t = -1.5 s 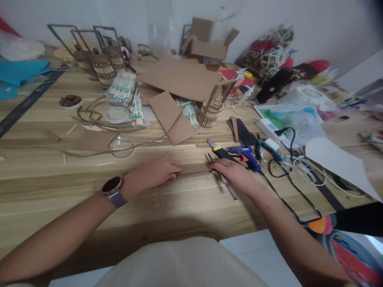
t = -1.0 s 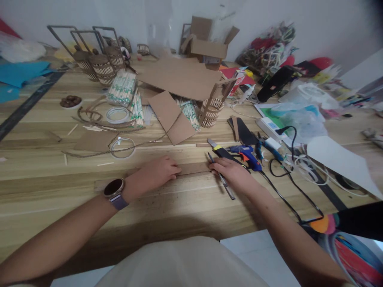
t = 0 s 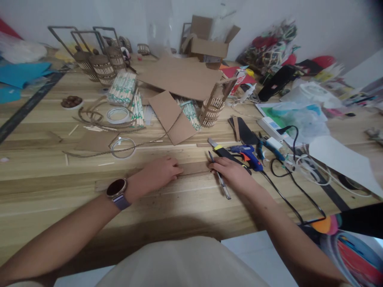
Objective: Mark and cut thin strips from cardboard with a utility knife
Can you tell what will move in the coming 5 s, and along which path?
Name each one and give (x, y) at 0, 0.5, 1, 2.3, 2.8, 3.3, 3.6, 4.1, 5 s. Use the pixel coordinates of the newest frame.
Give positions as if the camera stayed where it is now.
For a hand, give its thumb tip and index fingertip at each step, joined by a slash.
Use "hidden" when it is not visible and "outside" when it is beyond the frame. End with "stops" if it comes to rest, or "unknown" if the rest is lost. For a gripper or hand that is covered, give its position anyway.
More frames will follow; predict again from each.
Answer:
black and clear pen: (219, 175) (219, 176) (219, 175) (217, 175) (216, 178) (211, 178) (228, 173) (211, 178) (225, 176)
right hand: (214, 170)/(207, 169) (215, 170)/(207, 169) (215, 170)/(207, 169) (214, 170)/(207, 169) (199, 177)/(194, 177) (194, 176)/(191, 177) (218, 171)/(214, 173) (196, 175)/(192, 176) (208, 173)/(204, 174)

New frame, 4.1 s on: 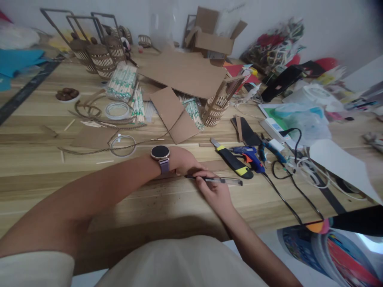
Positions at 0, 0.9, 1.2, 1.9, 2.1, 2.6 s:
black and clear pen: (214, 179) (228, 177) (222, 176) (240, 174) (215, 156) (174, 143)
tapered cardboard strip: (183, 173) (184, 172) (183, 173) (184, 157) (180, 144) (164, 154)
left hand: (178, 170)/(206, 172) (178, 168)/(205, 170) (180, 170)/(202, 172) (171, 164)/(172, 168) (160, 150)/(166, 152) (151, 181)/(158, 176)
right hand: (198, 176)/(194, 177) (211, 174)/(206, 175) (205, 173)/(201, 174) (227, 160)/(223, 156) (217, 153)/(212, 146) (187, 143)/(185, 138)

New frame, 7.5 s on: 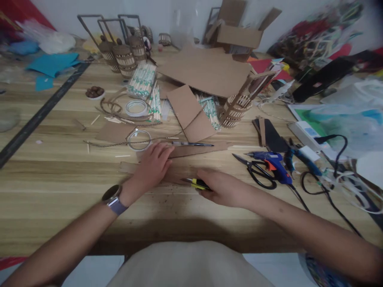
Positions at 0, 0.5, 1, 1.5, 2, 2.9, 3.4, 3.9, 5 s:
black and yellow utility knife: (202, 185) (189, 180) (183, 177) (179, 178) (183, 179) (189, 182) (185, 181) (192, 183) (198, 183)
left hand: (170, 160)/(174, 149) (176, 161)/(177, 145) (177, 162)/(178, 146) (177, 162)/(178, 147) (176, 161)/(177, 147) (176, 161)/(178, 147) (181, 160)/(181, 145) (181, 161)/(182, 146) (187, 165)/(188, 149)
right hand: (201, 191)/(197, 185) (189, 184)/(190, 181) (198, 179)/(192, 179) (195, 181)/(188, 181) (197, 180)/(192, 182) (204, 180)/(198, 183) (198, 180)/(195, 183) (206, 181)/(201, 184) (215, 181)/(207, 184)

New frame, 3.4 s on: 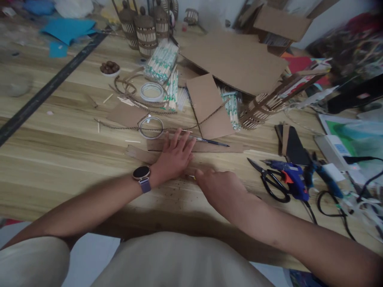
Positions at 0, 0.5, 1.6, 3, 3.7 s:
black and yellow utility knife: (194, 178) (200, 181) (207, 182) (208, 183) (213, 186)
left hand: (191, 155)/(194, 140) (191, 156)/(195, 140) (197, 162)/(201, 145) (198, 175)/(208, 163) (198, 177)/(208, 164)
right hand: (208, 180)/(203, 182) (216, 182)/(209, 183) (226, 184)/(215, 185) (225, 185)/(218, 185) (233, 187)/(223, 189)

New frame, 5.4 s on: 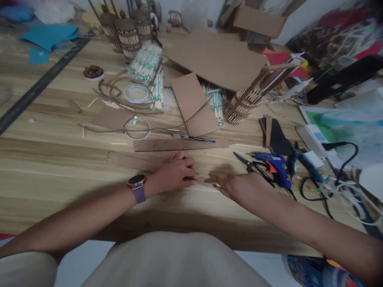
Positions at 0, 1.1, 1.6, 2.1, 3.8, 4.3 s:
black and yellow utility knife: (218, 186) (230, 189) (245, 190) (199, 181) (224, 187) hidden
left hand: (197, 184)/(197, 180) (196, 183)/(196, 180) (196, 183)/(196, 179) (178, 176)/(180, 169) (179, 177)/(181, 173) (179, 176)/(181, 174)
right hand: (224, 184)/(218, 182) (239, 187)/(232, 185) (244, 190)/(247, 190) (197, 182)/(202, 179) (230, 185)/(219, 178) unknown

